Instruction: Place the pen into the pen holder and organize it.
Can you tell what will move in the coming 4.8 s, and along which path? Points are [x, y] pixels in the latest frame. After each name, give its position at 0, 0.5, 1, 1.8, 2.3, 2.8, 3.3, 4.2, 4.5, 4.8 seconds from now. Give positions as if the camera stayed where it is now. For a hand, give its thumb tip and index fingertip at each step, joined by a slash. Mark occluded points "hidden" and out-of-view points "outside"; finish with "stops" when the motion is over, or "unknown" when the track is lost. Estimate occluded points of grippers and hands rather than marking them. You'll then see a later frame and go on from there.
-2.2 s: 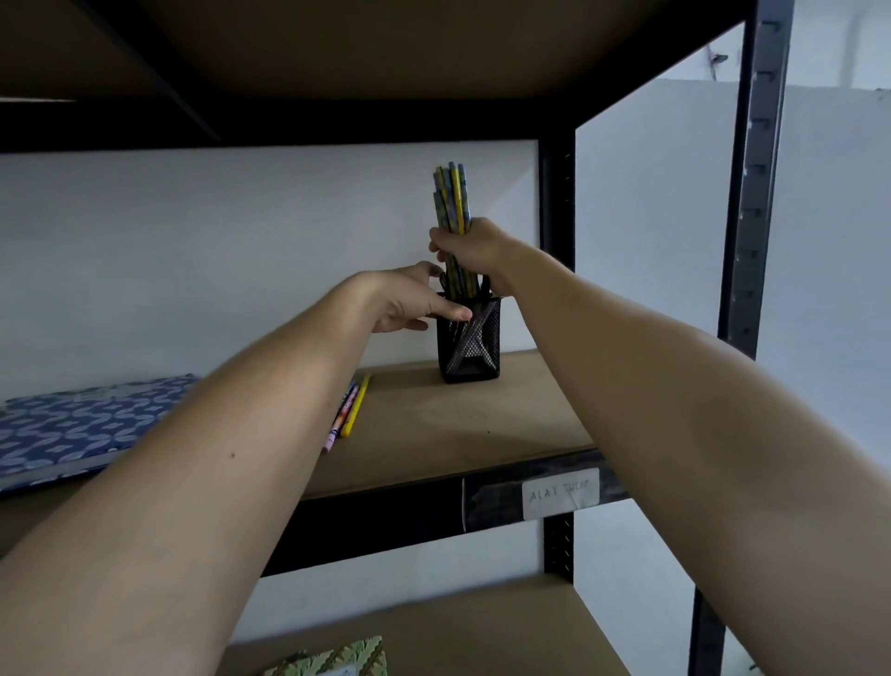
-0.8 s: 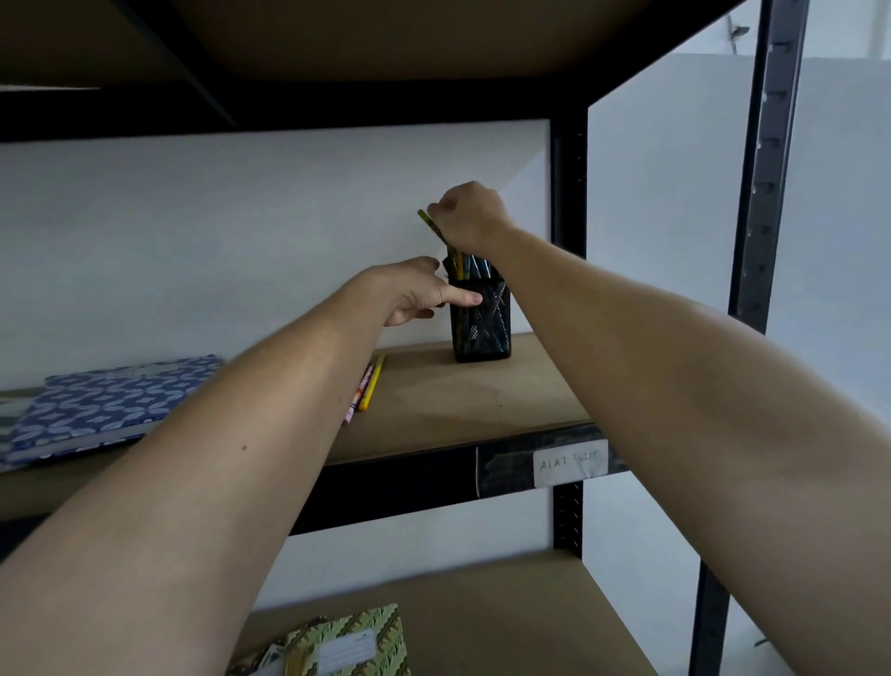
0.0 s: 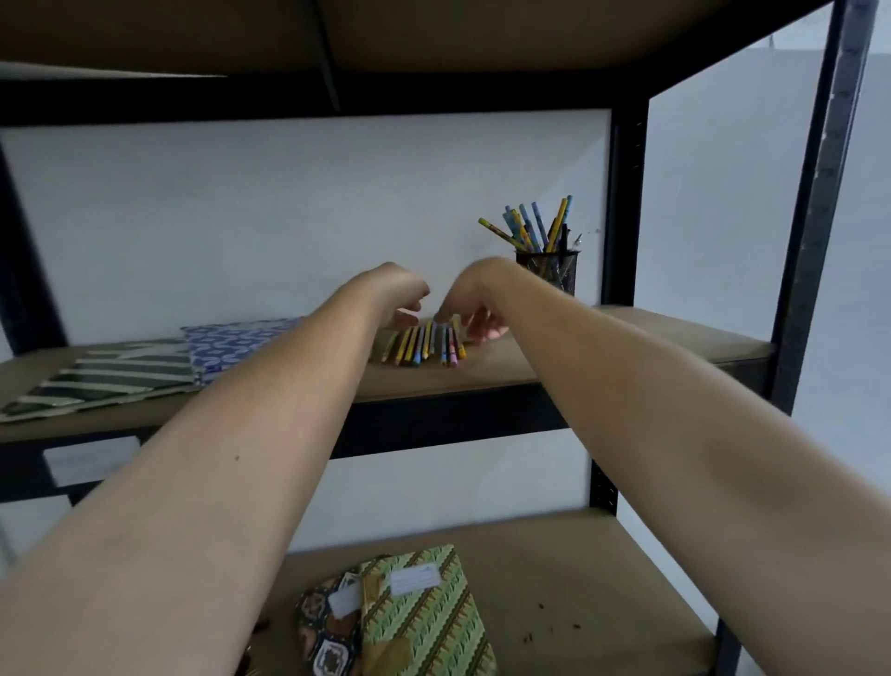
bunch of yellow and blue pencils: [425, 343] [425, 343] [455, 283] [373, 248] [371, 272] [373, 281] [387, 276] [356, 286] [357, 288] [343, 278]
left hand: [423, 289]/[420, 294] [425, 274]/[428, 297] [423, 239]/[430, 283] [368, 222]/[386, 233] [372, 250]/[385, 258] [367, 272]/[383, 268] [400, 241]/[399, 268] [338, 268]/[345, 270] [342, 281]/[349, 277] [327, 273]/[332, 264]
right hand: [442, 320]/[468, 326] [442, 330]/[458, 322] [446, 267]/[437, 270] [439, 270]/[432, 290] [420, 332]/[444, 332] [432, 293]/[425, 290] [400, 281]/[397, 291] [384, 332]/[415, 341] [403, 334]/[419, 339] [374, 327]/[409, 336]

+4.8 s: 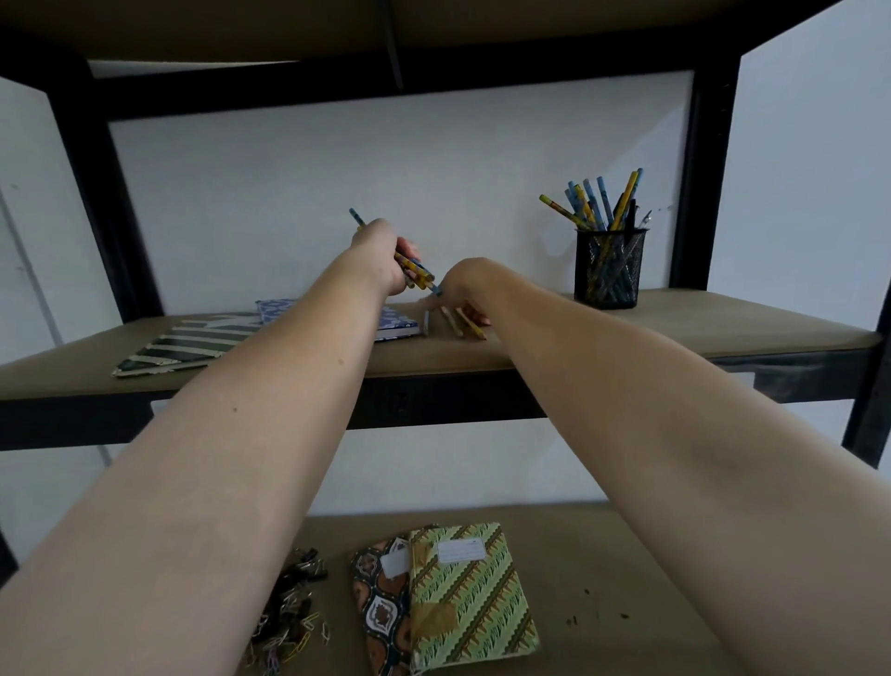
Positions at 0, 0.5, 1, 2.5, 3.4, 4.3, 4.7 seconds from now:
bunch of yellow and blue pencils: [401, 258] [401, 267] [427, 267] [465, 252] [547, 159] [550, 142] [560, 141]
left hand: [387, 252]/[392, 242] [392, 256]/[408, 253] [417, 204]/[425, 249] [488, 232]/[488, 245] [562, 125]/[565, 154] [558, 108]/[565, 137] [570, 106]/[576, 133]
right hand: [430, 305]/[464, 315] [455, 302]/[458, 302] [431, 253]/[425, 262] [498, 250]/[477, 264] [583, 270]/[642, 265] [575, 224]/[647, 210] [600, 210]/[630, 199]

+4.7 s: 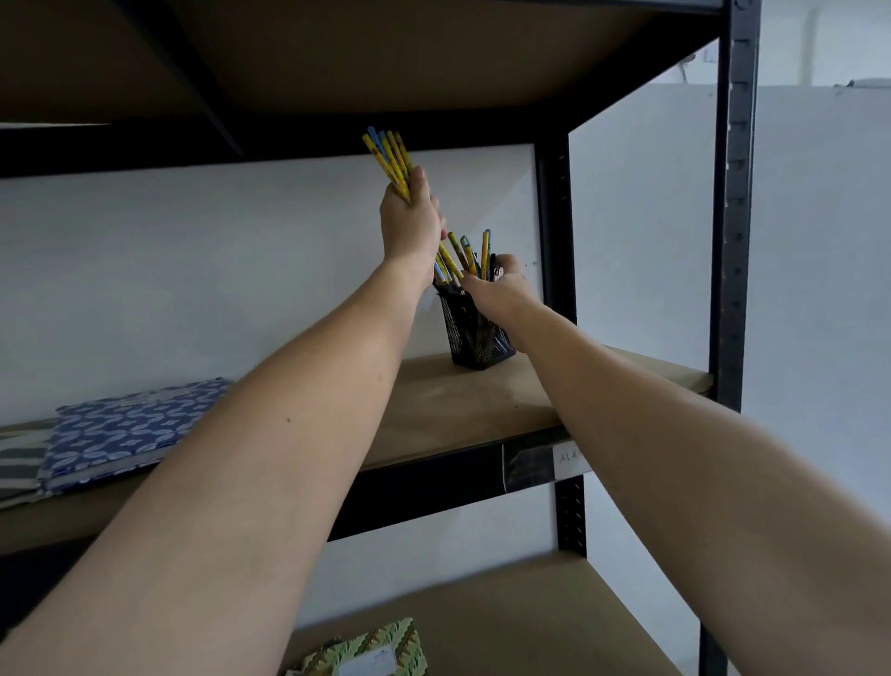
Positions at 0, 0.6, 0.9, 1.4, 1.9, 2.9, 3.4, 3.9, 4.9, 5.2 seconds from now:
bunch of yellow and blue pencils: [414, 208] [445, 210] [462, 228] [462, 236] [460, 238] [453, 240] [451, 240] [438, 237] [460, 266] [457, 275]
blue pencil: hidden hidden hidden hidden hidden [472, 326] [520, 280] [513, 262] [489, 231] [478, 263]
left hand: [418, 175]/[428, 200] [450, 184]/[457, 205] [471, 211]/[478, 228] [481, 209]/[473, 220] [464, 209]/[460, 216] [462, 209]/[464, 221] [460, 202]/[467, 218] [432, 205]/[454, 213] [462, 221]/[470, 231] [447, 203]/[438, 200]
right hand: [464, 272]/[493, 259] [480, 287]/[490, 271] [475, 289]/[487, 269] [477, 287]/[489, 271] [473, 284]/[489, 274] [466, 334]/[480, 344] [519, 288]/[533, 286] [527, 286]/[545, 289] [491, 258]/[486, 265] [475, 263]/[483, 274]

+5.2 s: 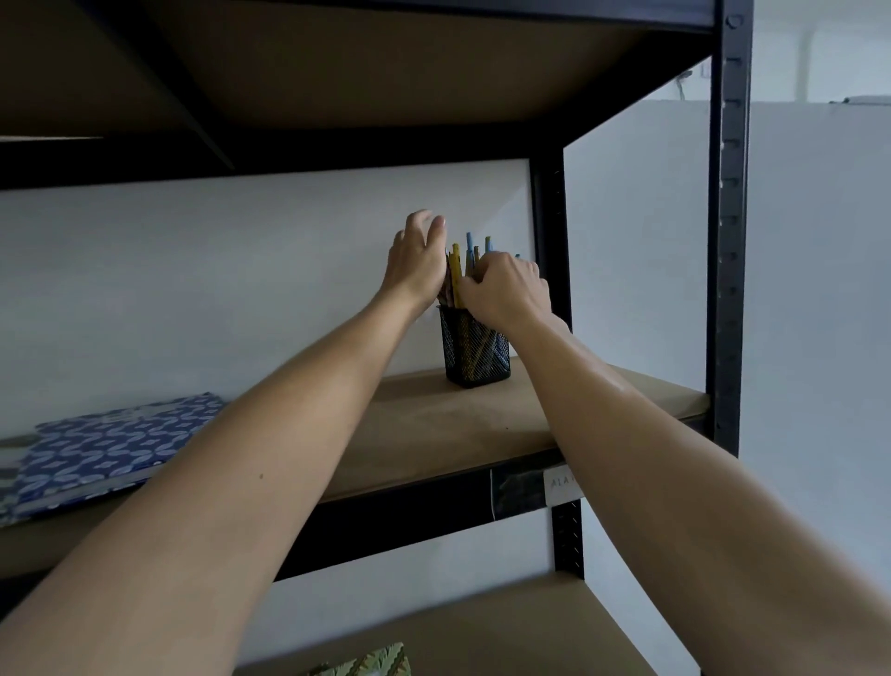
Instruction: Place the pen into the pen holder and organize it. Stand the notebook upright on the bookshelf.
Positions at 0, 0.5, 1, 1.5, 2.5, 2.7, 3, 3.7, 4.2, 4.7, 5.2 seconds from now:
black mesh pen holder: [475, 346] [475, 346] [469, 346] [465, 341] [455, 340] stops
blue floral notebook: [114, 447] [114, 447] [114, 447] [114, 447] [114, 447] [103, 451] [103, 450] [153, 382] [160, 348] [150, 356] [180, 453]
dark green striped notebook: [2, 483] [2, 483] [2, 483] [2, 483] [2, 483] [2, 483] [8, 490] [13, 409] [16, 376] [41, 382] [54, 361]
left hand: [439, 218]/[432, 215] [473, 278]/[441, 300] [458, 336]/[449, 339] [454, 333]/[442, 330] [107, 365]/[96, 376] outside outside outside [17, 318]/[19, 301] [3, 328]/outside outside
right hand: [467, 279]/[476, 289] [524, 279]/[543, 257] [483, 347]/[488, 341] [479, 344]/[484, 341] [173, 409]/[232, 416] [131, 416]/[210, 410] [106, 434]/[202, 431] [157, 400]/[218, 397] [181, 382]/[218, 345] [206, 365]/[212, 348] [225, 366]/[225, 356]

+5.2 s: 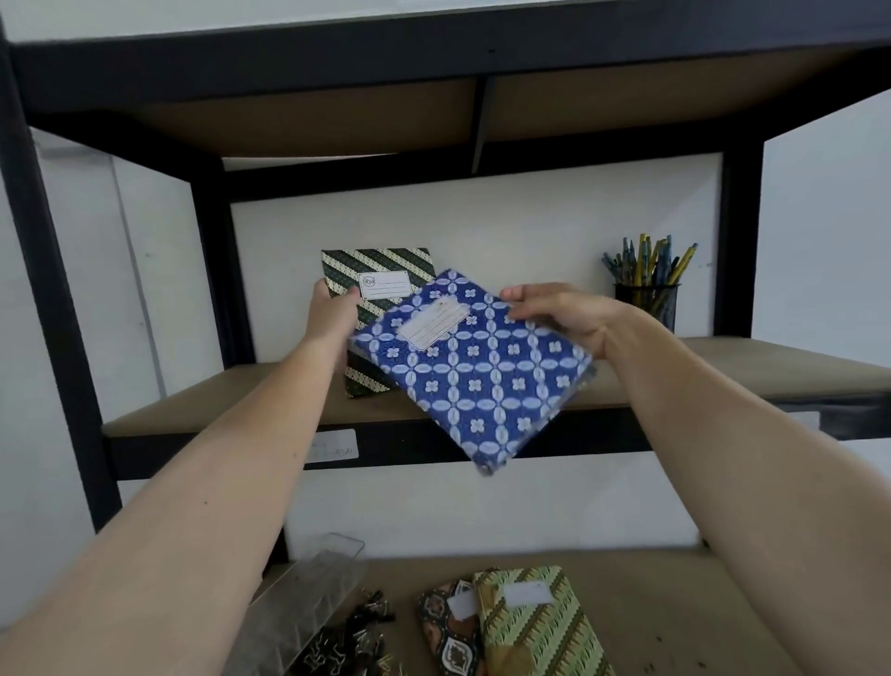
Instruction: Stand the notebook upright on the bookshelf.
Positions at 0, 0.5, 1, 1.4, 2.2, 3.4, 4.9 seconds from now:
blue floral notebook: [473, 369] [451, 298] [435, 298] [432, 301] [278, 311] [131, 320] [163, 352]
left hand: [356, 287]/[334, 278] [372, 264]/[392, 278] [422, 275]/[398, 260] [409, 273]/[390, 263] [236, 312]/[191, 259] [111, 321]/[60, 306] [268, 391]/[267, 376]
right hand: [503, 315]/[493, 310] [504, 283]/[508, 264] [450, 289]/[472, 282] [450, 296]/[464, 280] [290, 314]/[319, 294] [164, 327]/[174, 314] [315, 369]/[311, 352]

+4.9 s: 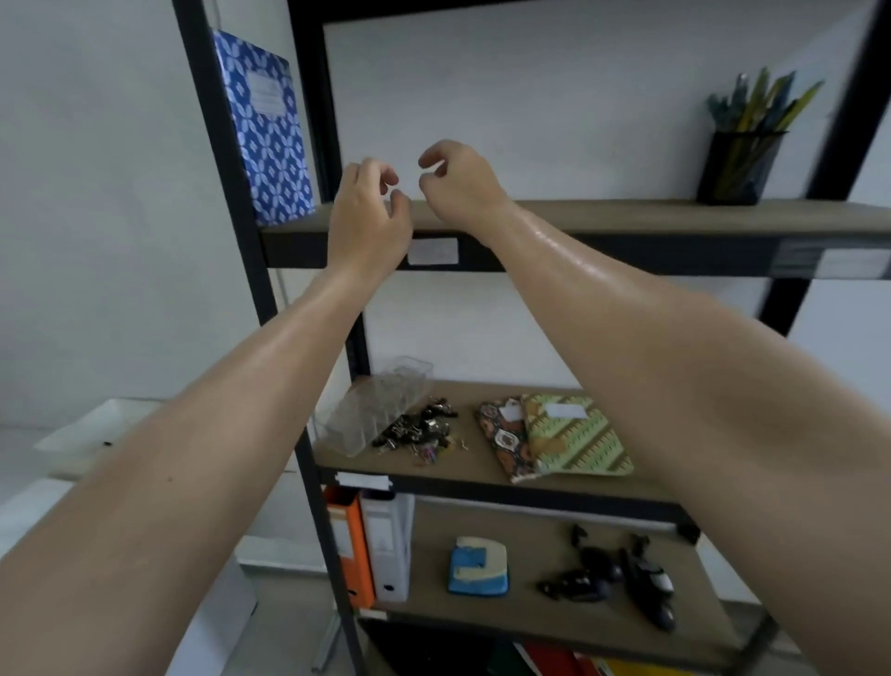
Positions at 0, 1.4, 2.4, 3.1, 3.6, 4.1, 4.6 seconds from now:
green and yellow batik notebook: [574, 433] [562, 437] [550, 399] [557, 383] [555, 377] [563, 365] [561, 303]
dark brown batik notebook: [507, 436] [510, 447] [502, 366] [556, 344] [556, 334] [563, 307] hidden
left hand: [397, 190]/[393, 179] [505, 410]/[492, 413] [531, 359]/[515, 358] [543, 371]/[528, 361] [535, 370]/[525, 357] [540, 360]/[525, 341] [536, 293]/[516, 262]
right hand: [430, 179]/[423, 166] [555, 414]/[576, 412] [550, 374]/[564, 382] [566, 391]/[570, 380] [560, 382]/[569, 370] [573, 371]/[585, 356] [585, 308]/[611, 284]

